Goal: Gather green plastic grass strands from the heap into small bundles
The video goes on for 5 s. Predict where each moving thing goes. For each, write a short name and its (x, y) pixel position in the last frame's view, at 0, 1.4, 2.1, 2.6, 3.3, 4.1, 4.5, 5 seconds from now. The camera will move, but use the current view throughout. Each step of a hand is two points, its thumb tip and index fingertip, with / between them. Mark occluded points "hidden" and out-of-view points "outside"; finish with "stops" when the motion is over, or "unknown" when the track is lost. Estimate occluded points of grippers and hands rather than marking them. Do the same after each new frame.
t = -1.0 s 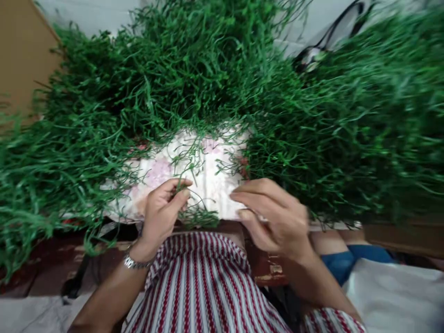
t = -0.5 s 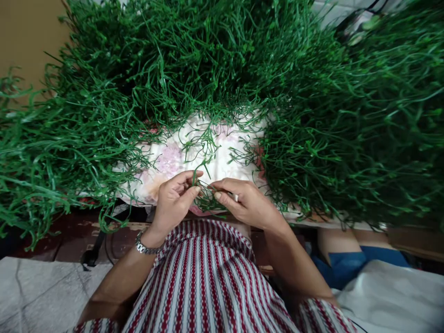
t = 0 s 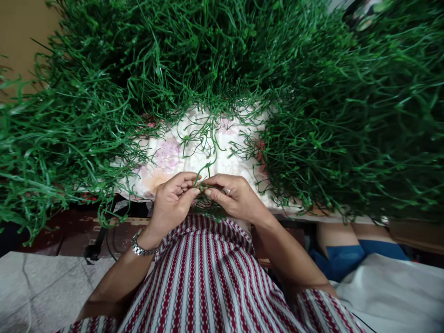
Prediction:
small bundle of green plastic grass strands: (203, 190) (201, 196) (199, 207) (198, 211) (194, 197) (195, 198) (191, 199) (191, 200)
left hand: (198, 189)/(201, 179) (199, 190)/(197, 193) (197, 189)/(193, 195) (196, 186)/(190, 193) (190, 173)/(187, 181) (195, 174)/(191, 185) (193, 173)/(189, 182) (191, 171)/(187, 181)
right hand: (207, 190)/(199, 188) (202, 193)/(204, 197) (197, 200)/(201, 207) (199, 199)/(198, 204) (203, 183)/(201, 189) (193, 191)/(199, 198) (190, 194)/(198, 202) (188, 201)/(198, 206)

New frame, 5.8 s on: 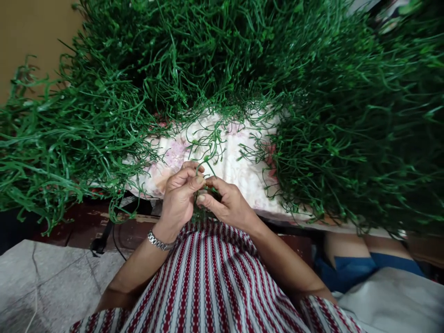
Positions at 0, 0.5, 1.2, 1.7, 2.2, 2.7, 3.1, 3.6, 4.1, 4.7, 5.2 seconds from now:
small bundle of green plastic grass strands: (201, 196) (202, 203) (197, 213) (197, 197) (202, 195) (201, 209) (204, 191) (222, 185) (220, 184) (219, 189) (222, 197)
left hand: (206, 177)/(198, 184) (203, 181)/(198, 185) (196, 169)/(184, 184) (188, 165)/(186, 174) (200, 172)/(196, 179) (195, 168)/(185, 178) (194, 158)/(188, 168) (220, 159)/(219, 157) (212, 183)/(210, 189) (210, 189)/(207, 192) (215, 197)/(216, 201)
right hand: (201, 195)/(201, 189) (203, 195)/(204, 203) (197, 215)/(209, 223) (248, 175)/(239, 176) (197, 193)/(200, 194) (201, 212)/(210, 222) (270, 182)/(261, 186) (220, 194)/(222, 195) (225, 191)/(221, 188) (237, 184)/(229, 182) (223, 199)/(219, 198)

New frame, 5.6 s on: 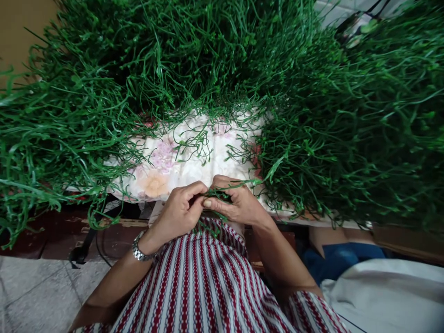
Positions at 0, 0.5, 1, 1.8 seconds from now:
small bundle of green plastic grass strands: (211, 197) (200, 207) (204, 190) (207, 190)
left hand: (203, 198)/(203, 204) (190, 203)/(189, 209) (202, 183)/(199, 185) (206, 175)/(199, 182)
right hand: (204, 203)/(213, 204) (222, 203)/(224, 205) (213, 185)/(209, 187) (203, 194)/(211, 201)

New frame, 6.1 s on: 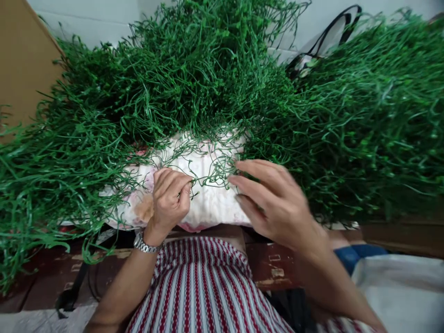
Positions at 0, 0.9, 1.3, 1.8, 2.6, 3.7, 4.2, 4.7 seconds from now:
small bundle of green plastic grass strands: (198, 182) (198, 210) (193, 218) (198, 223) (201, 202) (196, 228) (179, 244) (185, 223)
left hand: (188, 183)/(194, 182) (192, 209)/(197, 210) (189, 211)/(196, 218) (186, 222)/(187, 235) (196, 193)/(198, 196) (183, 247)/(176, 260) (180, 242)/(171, 260) (189, 196)/(187, 200)
right hand: (235, 196)/(229, 178) (197, 212)/(198, 208) (192, 224)/(181, 200) (194, 228)/(197, 222) (191, 214)/(194, 196) (204, 252)/(216, 255) (218, 249)/(233, 253) unknown

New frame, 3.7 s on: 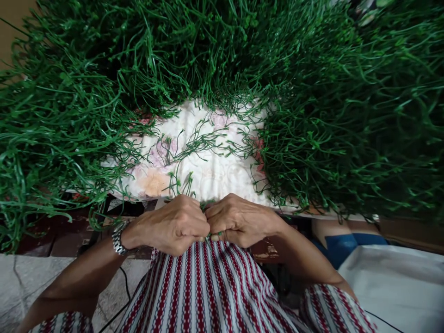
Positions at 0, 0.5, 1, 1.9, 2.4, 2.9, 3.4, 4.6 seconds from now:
small bundle of green plastic grass strands: (206, 209) (189, 225) (196, 204) (207, 170) (236, 174) (201, 173) (204, 175) (207, 201)
left hand: (193, 227)/(185, 240) (190, 224)/(180, 241) (203, 175)/(200, 179) (204, 148)/(199, 157) (198, 123)/(191, 133) (196, 136)/(195, 144) (192, 172)/(195, 174) (191, 197)/(187, 210)
right hand: (214, 234)/(227, 238) (230, 233)/(247, 239) unknown

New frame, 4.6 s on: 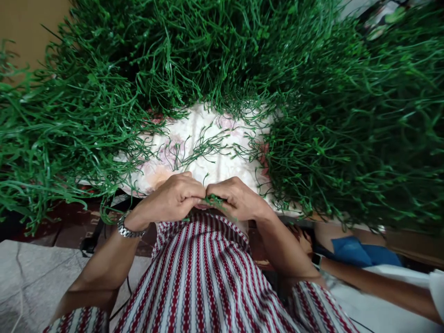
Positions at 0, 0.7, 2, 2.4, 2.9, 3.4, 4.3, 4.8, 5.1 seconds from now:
small bundle of green plastic grass strands: (212, 200) (213, 230) (253, 230) (241, 191) (221, 174) (216, 174) (222, 179) (221, 222) (220, 232)
loose sprig of green plastic grass: (205, 148) (202, 161) (194, 171) (208, 157) (212, 148) (215, 152) (217, 154) (211, 159) (212, 164)
left hand: (197, 195)/(192, 207) (189, 224)/(186, 234) (184, 223)/(175, 241) (200, 165)/(193, 175) (213, 160)/(206, 169) (211, 157)/(205, 165) (215, 179)/(211, 177) (208, 215)/(192, 224) (208, 227)/(192, 234)
right hand: (214, 201)/(213, 205) (223, 221)/(221, 229) (236, 233)/(251, 241) (230, 190)/(231, 193) (210, 174)/(215, 164) (209, 174)/(214, 183) (217, 182)/(220, 186) (218, 220)/(227, 226) (221, 230)/(222, 241)

